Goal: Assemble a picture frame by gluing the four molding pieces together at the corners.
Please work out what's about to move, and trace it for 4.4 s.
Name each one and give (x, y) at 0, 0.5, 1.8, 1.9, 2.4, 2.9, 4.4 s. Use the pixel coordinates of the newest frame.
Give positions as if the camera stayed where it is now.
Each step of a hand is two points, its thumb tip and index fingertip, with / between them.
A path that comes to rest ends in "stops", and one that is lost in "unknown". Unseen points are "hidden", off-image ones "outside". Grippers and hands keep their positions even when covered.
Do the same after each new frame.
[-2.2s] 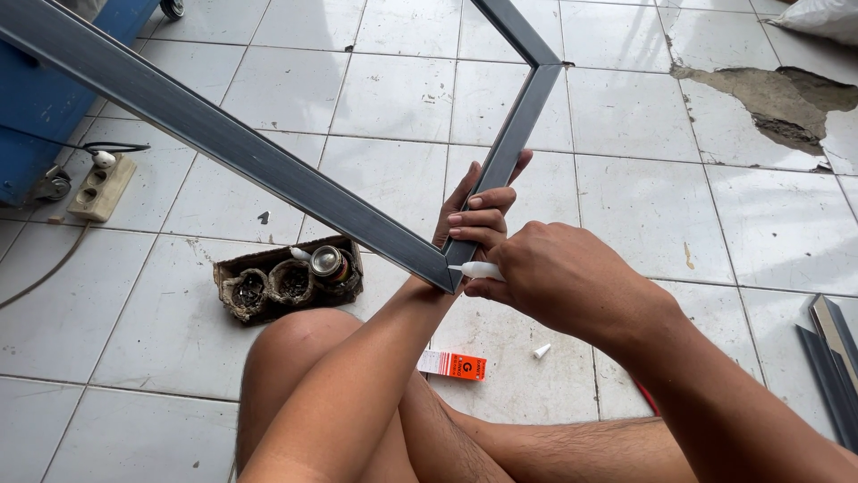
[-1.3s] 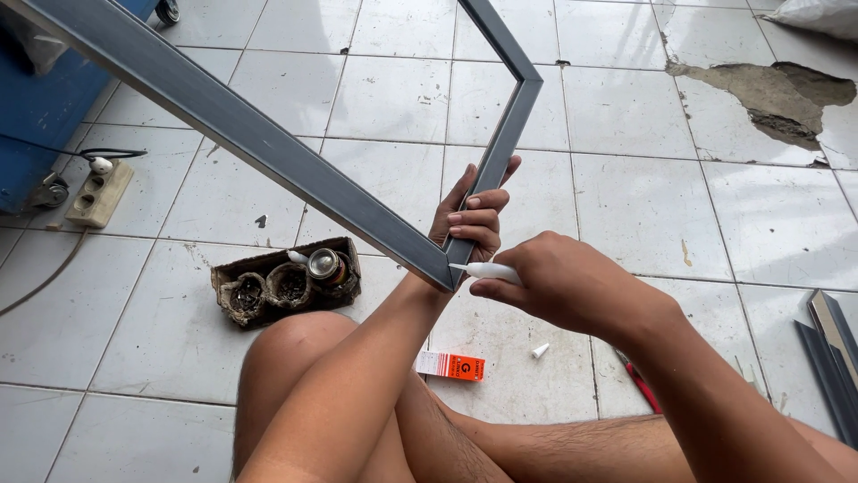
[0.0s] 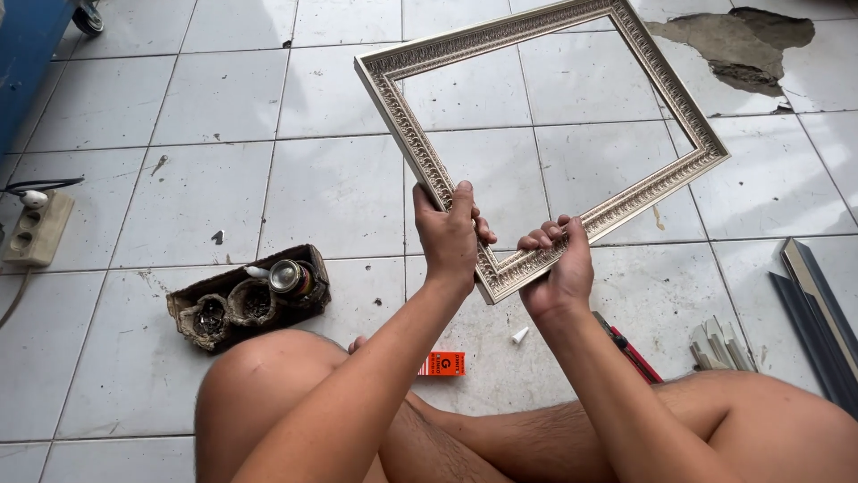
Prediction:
ornate gold picture frame: (539, 134) (572, 115) (538, 114) (538, 114) (533, 113) (536, 113) (539, 109)
left hand: (464, 183)/(450, 182) (460, 201)/(449, 205) (451, 199)/(442, 204) (451, 199)/(442, 203) (455, 194)/(444, 202) (457, 197)/(442, 202) (459, 205)/(440, 200)
right hand: (572, 219)/(564, 219) (576, 207)/(574, 211) (560, 196)/(559, 203) (560, 194)/(559, 201) (551, 192)/(552, 195) stops

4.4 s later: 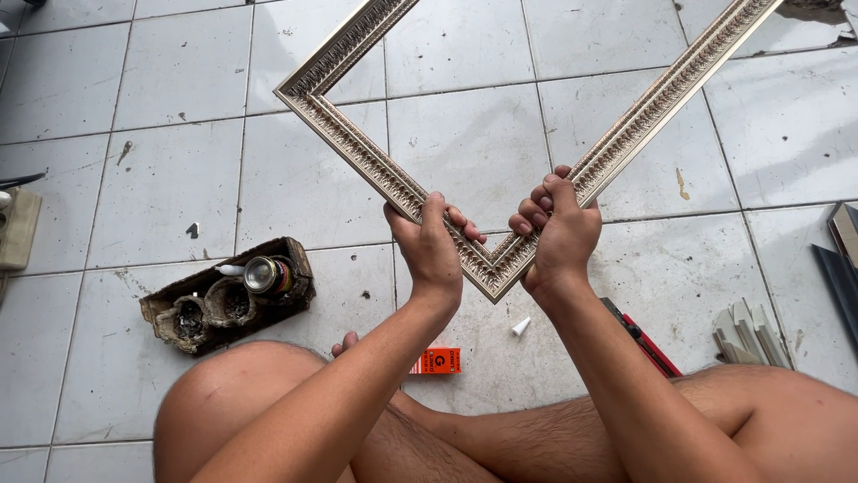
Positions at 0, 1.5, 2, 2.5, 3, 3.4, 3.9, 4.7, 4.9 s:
ornate gold picture frame: (534, 70) (527, 66) (532, 67) (534, 64) (544, 83) (547, 74) (546, 112) (553, 75) (561, 70)
left hand: (440, 195)/(419, 188) (437, 170)/(422, 181) (430, 190)/(419, 197) (429, 189)/(419, 198) (439, 178)/(433, 191) (440, 173)/(438, 189) (445, 207)/(440, 217) (452, 210)/(433, 204) (455, 202)/(437, 196)
right hand: (545, 178)/(558, 172) (554, 175)/(565, 167) (539, 180)/(553, 175) (539, 180)/(555, 175) (550, 188)/(564, 184) (570, 177)/(583, 179) (574, 207)/(584, 209) (566, 201)/(573, 198) (568, 201)/(578, 196)

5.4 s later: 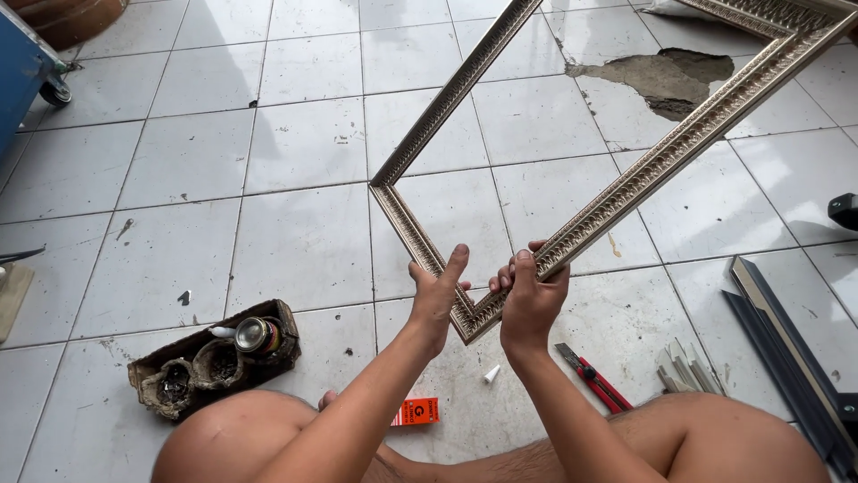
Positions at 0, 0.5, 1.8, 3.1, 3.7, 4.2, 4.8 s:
ornate gold picture frame: (576, 134) (466, 148) (543, 170) (342, 145) (417, 143) (510, 106) (497, 100)
left hand: (467, 246)/(418, 267) (445, 259)/(458, 261) (433, 298)/(427, 268) (301, 241)/(340, 248) (308, 199)/(368, 207) (463, 261)/(465, 251) (373, 220)/(377, 205)
right hand: (521, 250)/(531, 243) (449, 260)/(455, 213) (545, 244)/(545, 238) (454, 320)/(443, 277) (524, 269)/(518, 254) (510, 259)/(512, 243) (552, 226)/(545, 214)

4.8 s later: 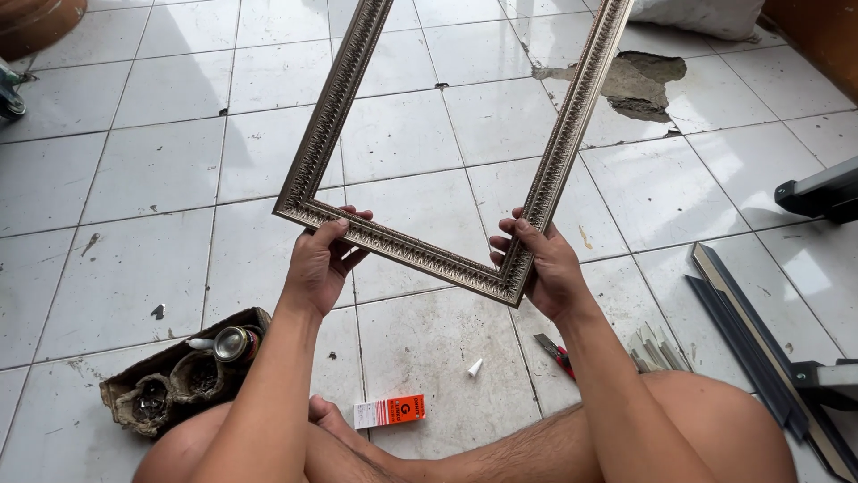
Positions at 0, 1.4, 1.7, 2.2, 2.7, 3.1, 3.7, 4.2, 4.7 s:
ornate gold picture frame: (463, 101) (513, 116) (551, 148) (577, 225) (546, 241) stops
small white glue bottle: (512, 290) (512, 290) (495, 282) (468, 270) (450, 302) (449, 296) stops
left hand: (348, 221)/(352, 207) (363, 217)/(369, 236) (371, 214)/(376, 240) (401, 227)/(397, 255) (385, 229)/(395, 261) stops
right hand: (521, 220)/(515, 209) (424, 296)/(442, 260) (526, 280)/(533, 260) (462, 281)/(458, 272) (442, 317)/(440, 315) (440, 310)/(440, 307) (438, 307)/(439, 308) (437, 304)/(451, 317) (436, 305)/(450, 318)

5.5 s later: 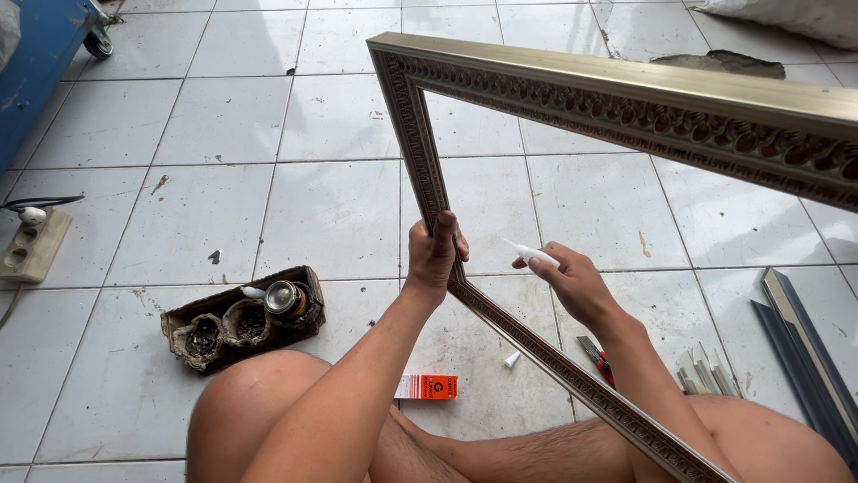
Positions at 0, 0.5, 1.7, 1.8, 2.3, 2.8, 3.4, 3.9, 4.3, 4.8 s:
ornate gold picture frame: (623, 246) (620, 178) (526, 139) (521, 140) (505, 142) (514, 140) (511, 137) (508, 133) (512, 131) (519, 126)
small white glue bottle: (535, 256) (581, 278) hidden hidden hidden hidden hidden hidden hidden hidden
left hand: (452, 202)/(455, 239) (427, 193)/(442, 231) (453, 221)/(453, 233) (456, 219)/(459, 231) (455, 223)/(458, 226) (457, 225)/(458, 228) (458, 225)/(456, 229) (455, 220)/(455, 222) stops
right hand: (527, 259)/(520, 263) (581, 289)/(593, 266) (547, 230)/(540, 218) (548, 227)/(541, 216) (542, 224)/(532, 214) stops

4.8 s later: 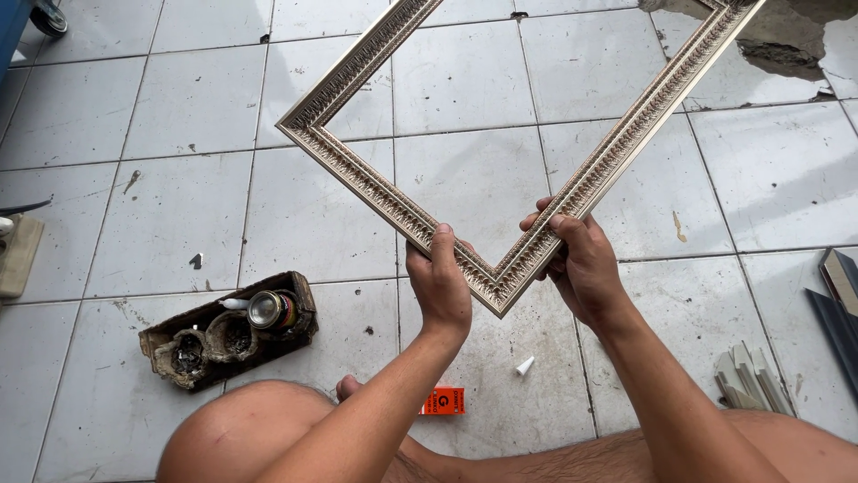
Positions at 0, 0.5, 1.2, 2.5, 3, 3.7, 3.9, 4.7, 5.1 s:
ornate gold picture frame: (526, 101) (530, 94) (529, 91) (566, 66) (575, 66) (575, 69) (581, 63) (550, 98) (589, 78)
left hand: (442, 228)/(448, 229) (453, 227)/(446, 218) (447, 227)/(438, 217) (497, 239)/(480, 238) (505, 245)/(489, 241) (512, 263)/(494, 242) (512, 257)/(492, 235) (369, 171)/(406, 196) (438, 236)/(452, 217)
right hand: (556, 220)/(543, 204) (555, 219)/(545, 202) (555, 220)/(543, 202) (577, 203)/(568, 185) (585, 201)/(575, 184) (584, 201)/(576, 184) (585, 200)/(576, 182) (618, 179)/(593, 166) (671, 183)/(643, 179)

